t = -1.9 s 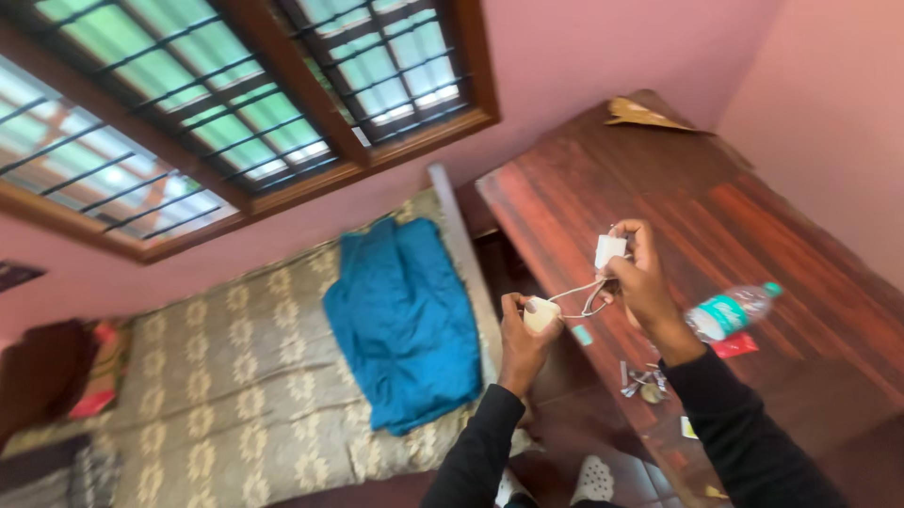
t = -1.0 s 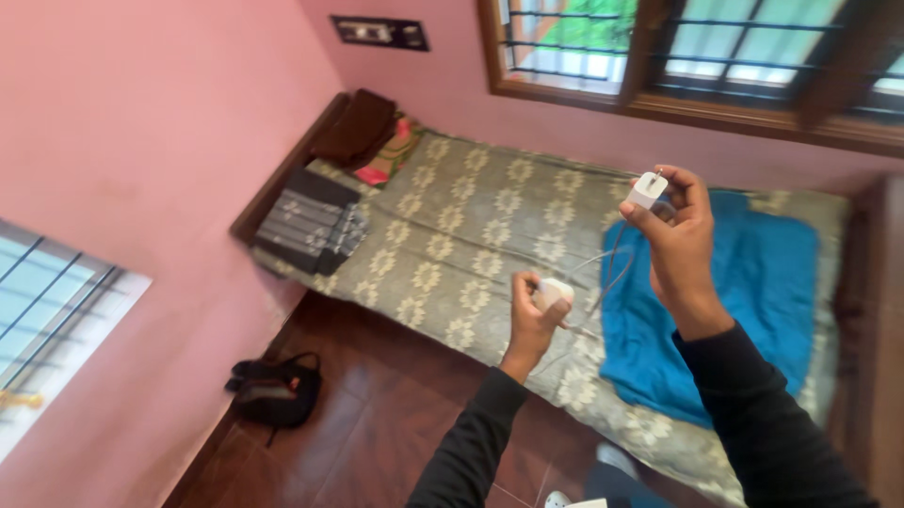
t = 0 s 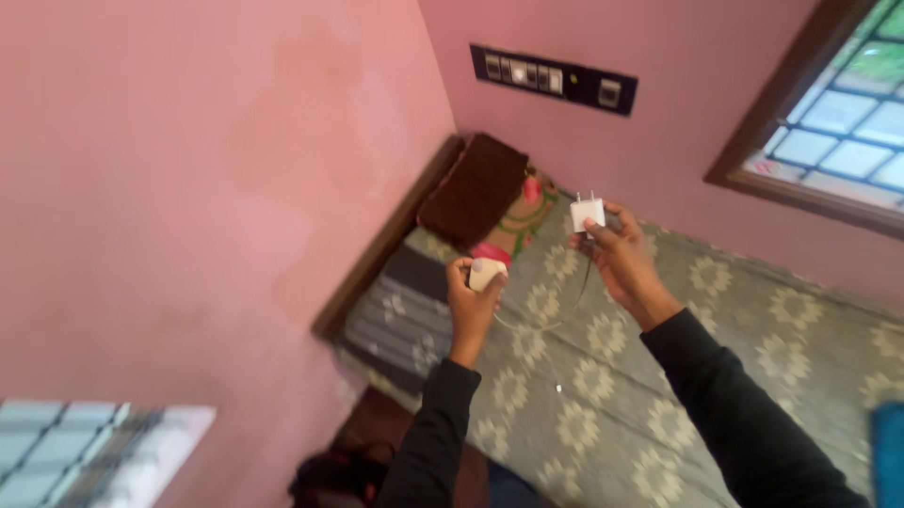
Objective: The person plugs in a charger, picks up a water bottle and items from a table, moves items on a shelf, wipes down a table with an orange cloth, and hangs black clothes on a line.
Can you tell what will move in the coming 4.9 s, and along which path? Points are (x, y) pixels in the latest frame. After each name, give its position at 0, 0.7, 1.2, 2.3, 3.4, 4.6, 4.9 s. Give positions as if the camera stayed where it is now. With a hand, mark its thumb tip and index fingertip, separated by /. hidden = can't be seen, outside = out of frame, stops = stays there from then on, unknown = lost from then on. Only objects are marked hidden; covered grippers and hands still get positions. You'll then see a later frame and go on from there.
white charger with cable: (586, 214) (446, 85) (454, 67) (459, 79) stops
white earbud case: (486, 274) (425, 180) (414, 160) (428, 154) (553, 265) (531, 281) (531, 281)
left hand: (503, 274)/(477, 262) (436, 183)/(435, 180) (436, 175)/(430, 161) (446, 162)/(428, 142) (508, 292)/(507, 265) (592, 463)/(604, 403) outside/(720, 505)
right hand: (591, 223)/(594, 204) (492, 110)/(495, 115) (504, 91)/(505, 100) (495, 253)/(503, 261) (567, 282)/(574, 286) (594, 477)/(635, 449) outside

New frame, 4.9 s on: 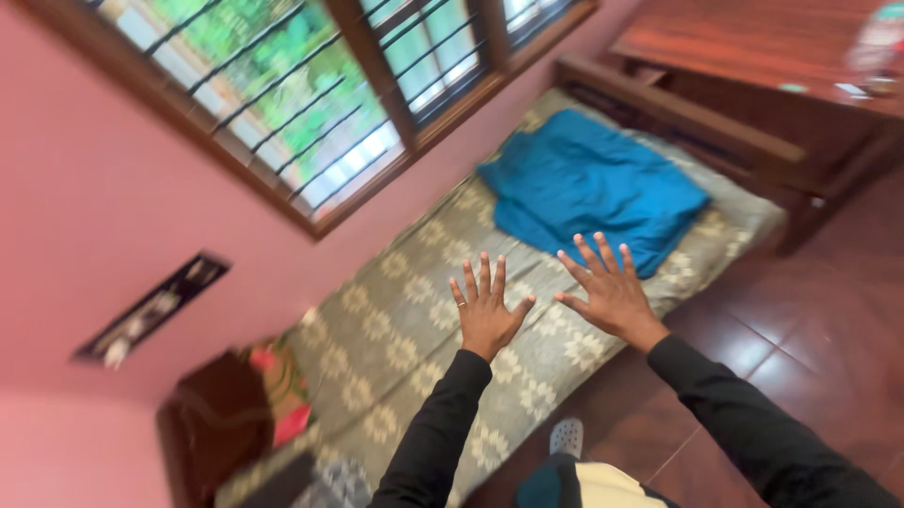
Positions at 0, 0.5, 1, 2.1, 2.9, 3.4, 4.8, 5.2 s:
metal nail clippers: hidden (890, 80) (890, 80) hidden hidden hidden (818, 135) hidden
bunch of keys: hidden outside outside outside (886, 78) outside outside outside
left hand: (533, 299)/(499, 258) (748, 227)/(733, 169) (894, 156)/(874, 100) (826, 139)/(835, 120) (821, 123)/(827, 121) (867, 105)/(849, 105) (853, 110)/(840, 124) (894, 73)/(844, 59)
right hand: (558, 298)/(561, 252) (805, 245)/(849, 194) outside outside (863, 121)/(859, 117) (887, 111)/(874, 117) (886, 138)/(898, 119) outside

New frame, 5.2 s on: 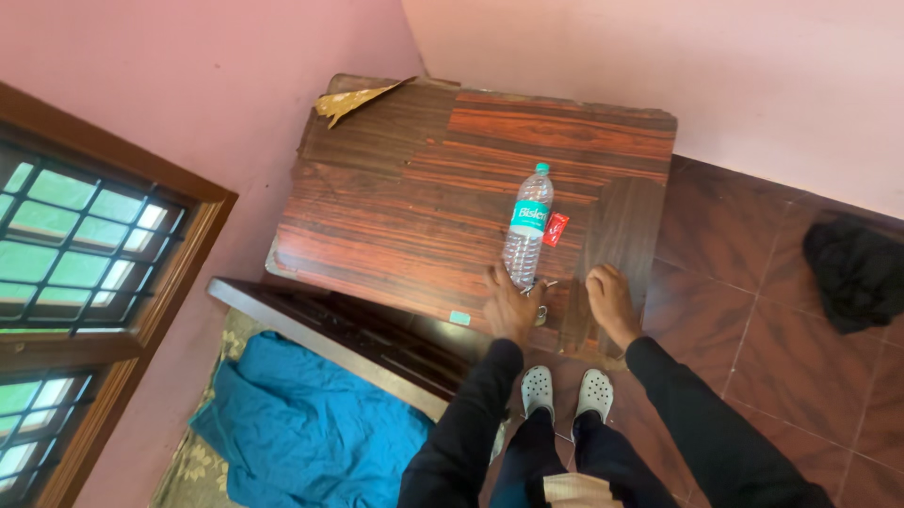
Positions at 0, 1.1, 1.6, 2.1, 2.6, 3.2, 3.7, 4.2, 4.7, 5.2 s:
clear Bisleri water bottle with teal label: (528, 226) (483, 235) (526, 232) (661, 266) outside outside outside hidden hidden hidden
small red packet: (555, 229) (565, 236) (590, 248) (741, 322) outside hidden hidden hidden hidden hidden
yellow matchbox: hidden hidden hidden (747, 356) outside outside hidden hidden hidden hidden
metal nail clippers: hidden hidden hidden hidden (837, 468) outside hidden hidden hidden hidden
left hand: (545, 284)/(499, 262) (495, 288)/(475, 268) (532, 290)/(518, 270) (635, 329)/(616, 279) outside/(896, 486) outside outside outside outside outside
right hand: (592, 277)/(592, 283) (560, 256)/(557, 250) (592, 253)/(593, 236) (721, 304)/(720, 288) outside outside outside unknown

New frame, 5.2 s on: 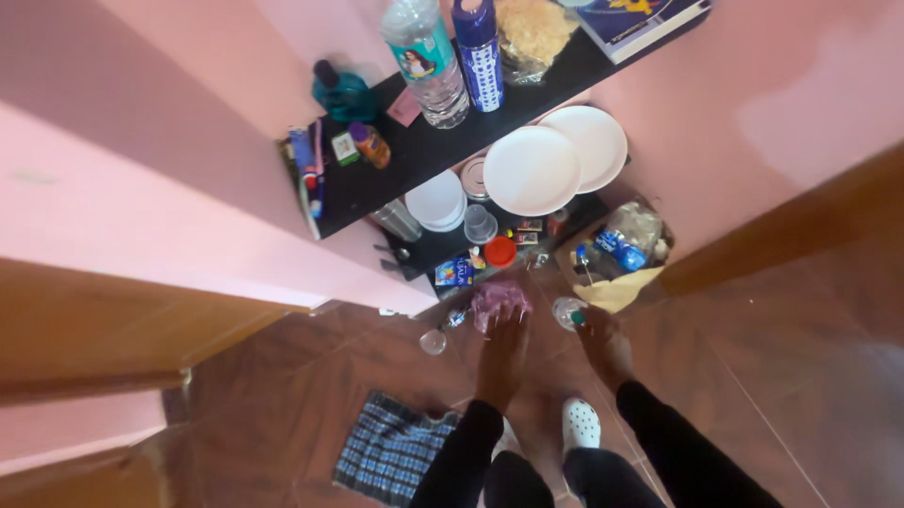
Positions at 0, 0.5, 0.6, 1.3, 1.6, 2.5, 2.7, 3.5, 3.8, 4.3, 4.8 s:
clear Bisleri water bottle with teal label: (569, 313) (570, 280) (568, 282) (575, 287) (562, 298) (570, 380) stops
small red packet: hidden hidden hidden hidden (572, 307) (501, 318) (487, 309) (447, 330) stops
yellow matchbox: hidden hidden hidden hidden hidden hidden hidden hidden (472, 317) (486, 314) (514, 267)
metal nail clippers: hidden hidden hidden hidden hidden hidden (442, 360) hidden hidden (428, 319) (398, 272)
left hand: (516, 342)/(523, 310) (512, 298)/(519, 274) (510, 296)/(519, 273) (517, 288)/(529, 267) (502, 300)/(513, 280) (452, 362)/(448, 343) (444, 363)/(438, 348) (428, 339)/(425, 324) (429, 346)/(426, 344) (428, 332)/(420, 322) (400, 283)/(393, 284)
right hand: (578, 323)/(584, 311) (571, 283)/(577, 276) (572, 284)/(578, 277) (585, 292)/(588, 279) (577, 308)/(572, 292) (511, 320)/(511, 311) (496, 307)/(494, 297) (471, 318)/(467, 293) (468, 335)/(463, 298) (488, 337)/(499, 294) (512, 286)/(523, 245)

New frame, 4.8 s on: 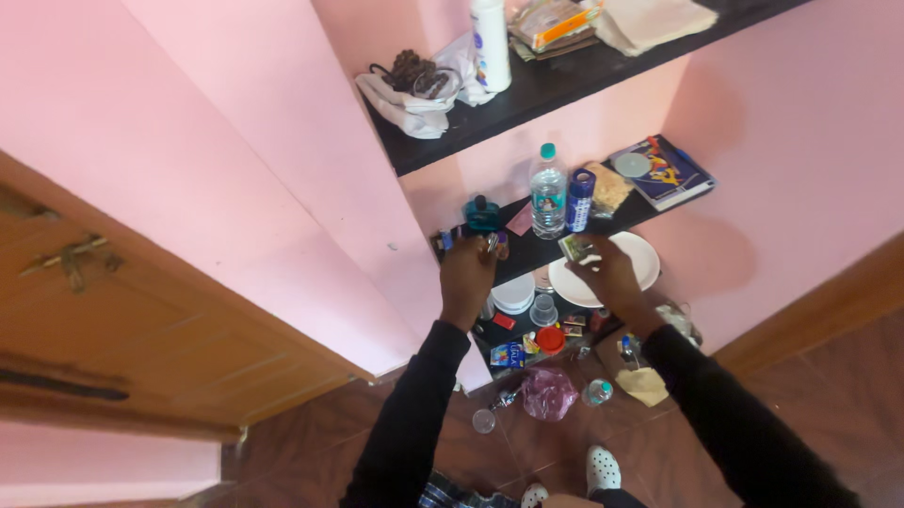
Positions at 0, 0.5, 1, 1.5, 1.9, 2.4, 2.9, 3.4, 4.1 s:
yellow matchbox: (573, 248) (553, 252) (541, 151) (548, 85) (548, 85) (548, 85) (548, 85) (548, 85) hidden
metal nail clippers: (489, 244) (493, 284) (495, 201) (493, 200) (509, 147) (515, 96) (548, 91) (548, 91) hidden
left hand: (495, 248)/(488, 249) (490, 288)/(486, 288) (501, 212)/(490, 191) (507, 198)/(495, 180) (495, 195)/(470, 161) (488, 234)/(471, 213) (569, 278)/(518, 227) (730, 437)/(712, 357) outside
right hand: (568, 266)/(578, 237) (552, 266)/(557, 244) (545, 178)/(551, 157) (511, 200)/(502, 179) (533, 153)/(533, 135) (519, 112)/(529, 99) (580, 284)/(591, 247) outside/(790, 485) outside

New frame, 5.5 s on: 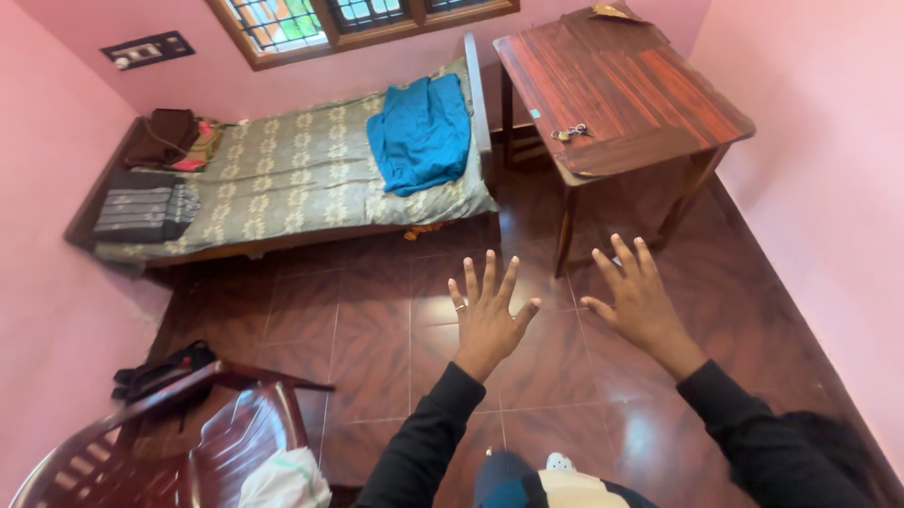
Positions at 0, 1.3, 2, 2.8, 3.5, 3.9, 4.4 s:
bunch of keys: (569, 133) (561, 170) (506, 168) (350, 154) stops
left hand: (539, 303)/(513, 260) (514, 174)/(511, 151) (466, 170)/(460, 155) (358, 176)/(341, 170) (360, 196)/(337, 190) (392, 231)/(366, 214) (454, 285)/(443, 250)
right hand: (583, 302)/(598, 251) (556, 194)/(552, 183) (510, 168)/(506, 161) (374, 167)/(363, 153) (376, 187)/(360, 168) (409, 229)/(393, 199) (472, 301)/(483, 263)

